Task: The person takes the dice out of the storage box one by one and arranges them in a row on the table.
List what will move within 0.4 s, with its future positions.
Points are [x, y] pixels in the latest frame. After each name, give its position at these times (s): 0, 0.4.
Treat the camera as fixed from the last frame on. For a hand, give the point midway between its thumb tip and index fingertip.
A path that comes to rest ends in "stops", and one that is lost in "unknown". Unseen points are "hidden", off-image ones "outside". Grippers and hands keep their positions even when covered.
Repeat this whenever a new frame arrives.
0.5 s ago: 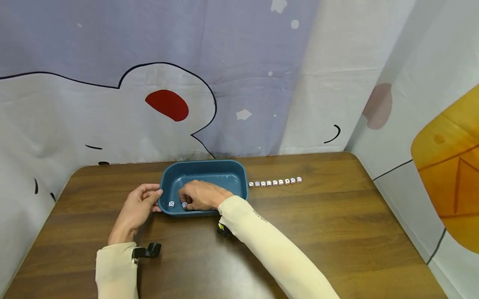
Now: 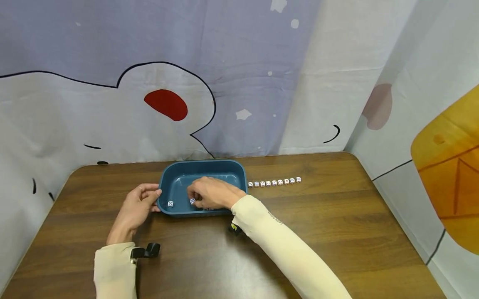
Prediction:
small white die: [192, 201] [203, 199]

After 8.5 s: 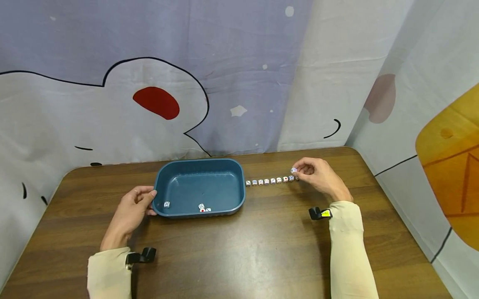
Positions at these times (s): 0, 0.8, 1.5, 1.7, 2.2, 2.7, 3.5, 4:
small white die: [294, 170] [296, 172] [303, 174] [304, 174] [306, 175] [304, 176] [304, 176] hidden
right hand: [291, 172] [292, 174] [298, 175] [300, 175] [302, 176] [300, 177] [302, 175] [294, 172]

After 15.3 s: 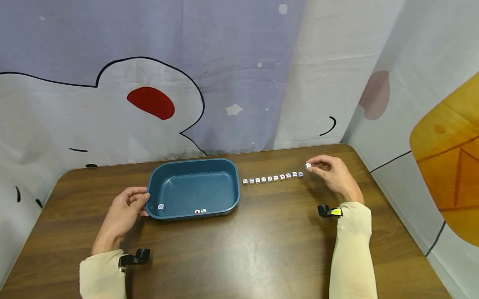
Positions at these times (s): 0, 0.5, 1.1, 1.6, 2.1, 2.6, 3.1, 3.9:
small white die: [308, 165] [316, 165] [318, 165] [318, 167] [320, 167] [321, 167] [310, 171] [307, 173]
right hand: [304, 166] [311, 166] [314, 166] [313, 167] [317, 167] [317, 167] [307, 171] [303, 173]

